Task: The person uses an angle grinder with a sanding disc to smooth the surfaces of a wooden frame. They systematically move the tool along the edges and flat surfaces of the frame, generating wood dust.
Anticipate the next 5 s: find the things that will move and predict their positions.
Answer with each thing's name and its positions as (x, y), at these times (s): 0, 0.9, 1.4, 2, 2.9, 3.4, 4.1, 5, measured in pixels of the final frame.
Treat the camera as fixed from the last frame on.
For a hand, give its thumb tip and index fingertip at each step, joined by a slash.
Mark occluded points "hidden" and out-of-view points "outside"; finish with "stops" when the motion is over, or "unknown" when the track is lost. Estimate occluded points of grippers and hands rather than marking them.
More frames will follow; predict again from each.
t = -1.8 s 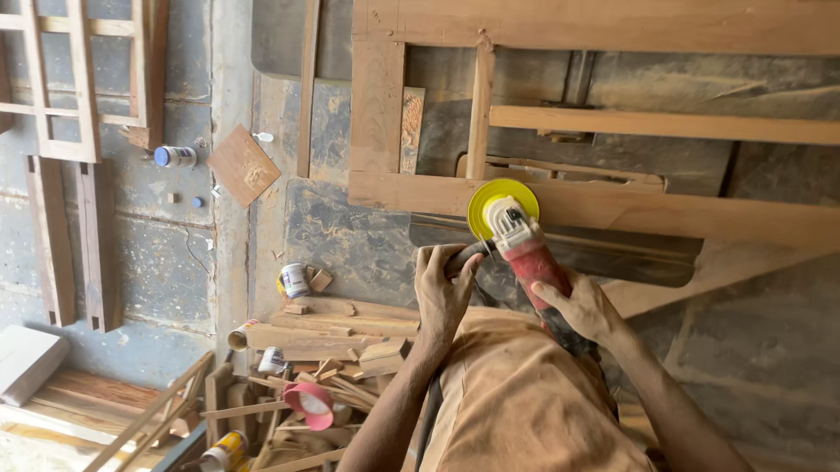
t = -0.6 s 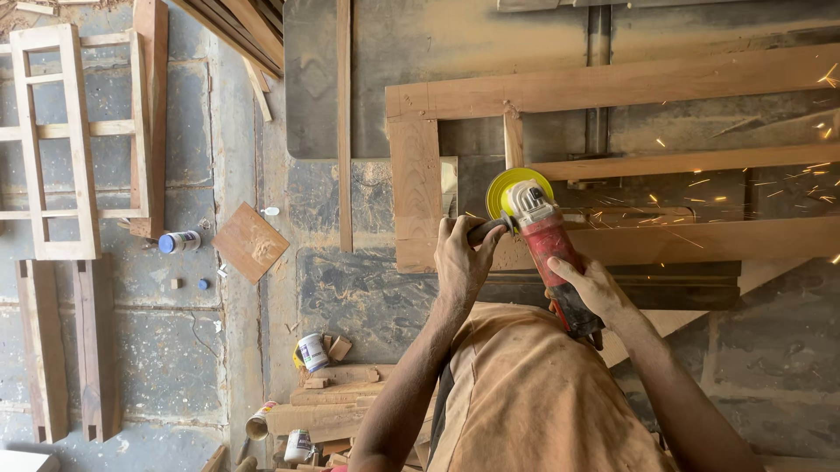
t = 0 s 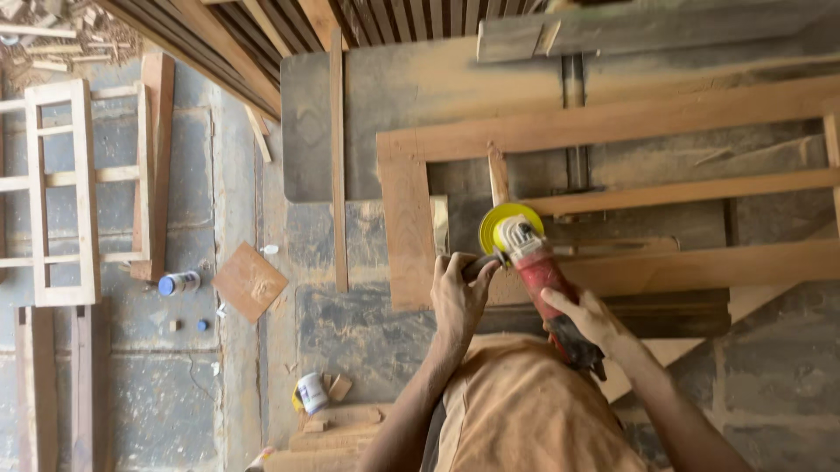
red angle grinder with yellow sanding disc: (539, 271) (527, 182) (529, 192) (534, 211) (461, 183) (405, 186) (529, 156) (787, 123)
left hand: (497, 249)/(477, 246) (483, 170)/(464, 166) (485, 179)/(466, 179) (492, 197)/(472, 198) (418, 165)/(399, 166) (354, 183)/(342, 184) (482, 149)/(460, 143) (738, 109)/(699, 104)
right hand: (546, 281)/(541, 272) (532, 199)/(530, 211) (531, 211)/(532, 227) (541, 226)/(537, 235) (465, 197)/(462, 214) (410, 205)/(416, 216) (538, 169)/(529, 179) (798, 138)/(769, 153)

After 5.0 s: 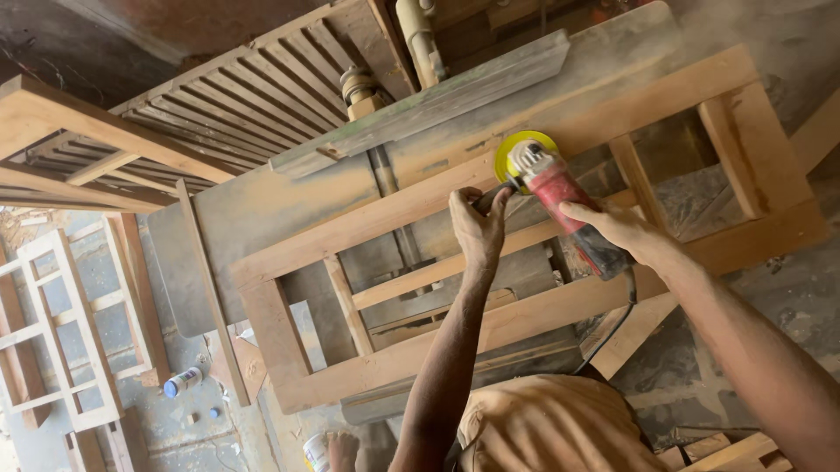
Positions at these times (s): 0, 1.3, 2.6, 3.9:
red angle grinder with yellow sanding disc: (556, 191) (423, 240) (661, 178) (672, 307)
left hand: (508, 192)/(475, 194) (380, 254)/(364, 256) (613, 172)/(587, 165) (625, 287)/(602, 273)
right hand: (566, 207)/(566, 212) (436, 256)/(456, 272) (671, 199)/(660, 210) (675, 330)/(660, 333)

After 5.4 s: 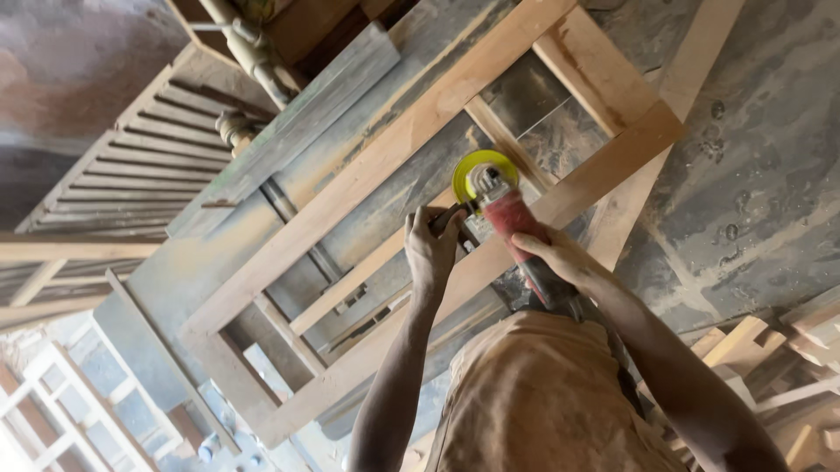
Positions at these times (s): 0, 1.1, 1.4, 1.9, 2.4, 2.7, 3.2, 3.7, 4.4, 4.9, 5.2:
red angle grinder with yellow sanding disc: (509, 216) (516, 248) (495, 258) (458, 289) (375, 363) (328, 408) (375, 369) (447, 325) (545, 260) (606, 224) (538, 264)
left hand: (461, 218)/(444, 217) (464, 239)/(449, 239) (447, 256)/(430, 257) (412, 290)/(397, 294) (334, 374)/(324, 377) (287, 434)/(282, 435) (338, 393)/(326, 389) (406, 347)/(392, 343) (500, 273)/(484, 266) (554, 219)/(532, 211) (486, 266)/(471, 261)
right hand: (518, 240)/(514, 243) (519, 272)/(517, 277) (501, 281)/(505, 287) (463, 311)/(471, 313) (377, 388)/(390, 381) (337, 424)/(360, 415) (387, 382)/(408, 376) (456, 338)/(470, 335) (562, 270)/(561, 278) (618, 235)/(609, 246) (551, 278)/(549, 286)

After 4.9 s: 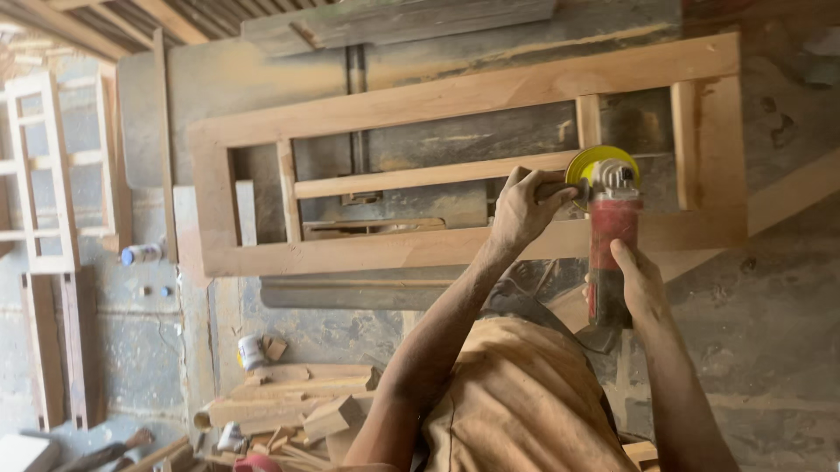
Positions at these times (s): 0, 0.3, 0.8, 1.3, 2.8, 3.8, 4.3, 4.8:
red angle grinder with yellow sanding disc: (613, 223) (533, 222) (343, 242) (275, 250) (486, 221) (295, 195) (309, 255) (325, 299)
left hand: (573, 191)/(558, 175) (489, 197)/(477, 188) (299, 231)/(292, 226) (226, 253)/(222, 249) (429, 215)/(416, 201) (252, 198)/(245, 200) (264, 260)/(261, 260) (280, 310)/(278, 311)
right hand: (616, 238)/(600, 249) (537, 240)/(528, 251) (344, 259)/(353, 264) (274, 271)/(298, 274) (494, 249)/(496, 242) (299, 212)/(320, 218) (306, 270)/(327, 269) (325, 318)/(348, 306)

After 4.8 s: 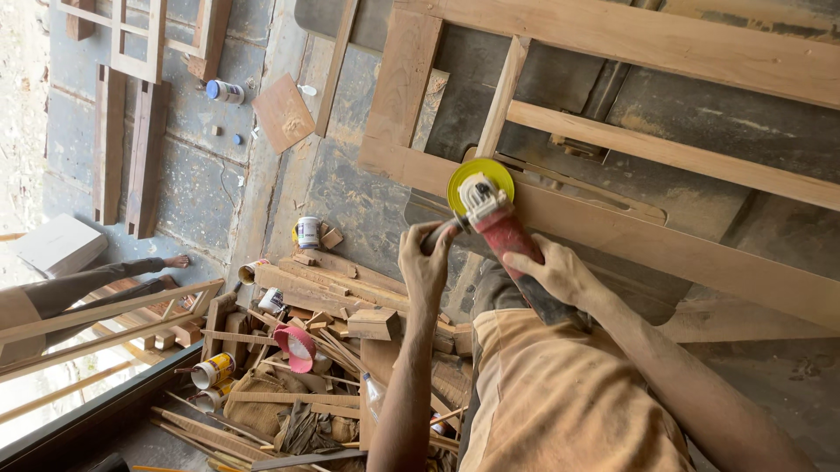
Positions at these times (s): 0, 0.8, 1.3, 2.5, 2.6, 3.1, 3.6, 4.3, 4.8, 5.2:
red angle grinder with yellow sanding disc: (505, 233) (558, 84) (474, 17) (555, 29) (577, 28) (690, 50) (761, 68) outside outside outside
left hand: (453, 230)/(439, 228) (504, 63)/(487, 71) (413, 13)/(400, 8) (498, 15)/(469, 16) (517, 15)/(487, 17) (627, 33)/(586, 34) (704, 43)/(656, 44) outside/(785, 51) outside outside
right hand: (510, 256)/(517, 248) (556, 106)/(556, 130) (477, 32)/(483, 59) (565, 32)/(558, 63) (586, 32)/(578, 67) (708, 57)/(679, 94) (778, 79)/(739, 109) outside outside outside

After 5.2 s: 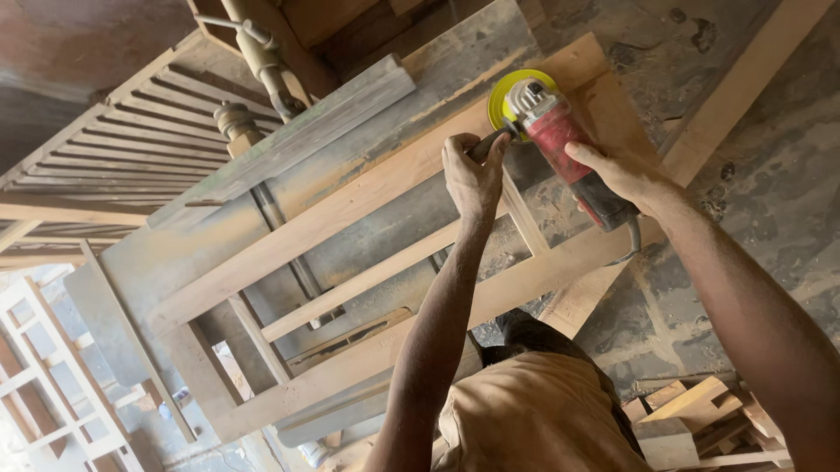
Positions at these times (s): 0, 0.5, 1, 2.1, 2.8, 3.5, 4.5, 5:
red angle grinder with yellow sanding disc: (556, 136) (639, 113) (603, 120) (656, 138) (628, 125) (508, 182) (446, 210) (429, 225)
left hand: (509, 138)/(475, 144) (590, 96)/(550, 96) (559, 99)/(528, 97) (609, 113)/(565, 98) (587, 114)/(544, 109) (473, 148)/(442, 156) (406, 183)/(380, 195) (388, 200)/(366, 216)
right hand: (571, 149)/(573, 173) (654, 123)/(639, 150) (616, 127)/(604, 147) (668, 149)/(649, 182) (639, 149)/(622, 182) (515, 193)/(502, 216) (446, 227)/(443, 247) (427, 239)/(429, 260)

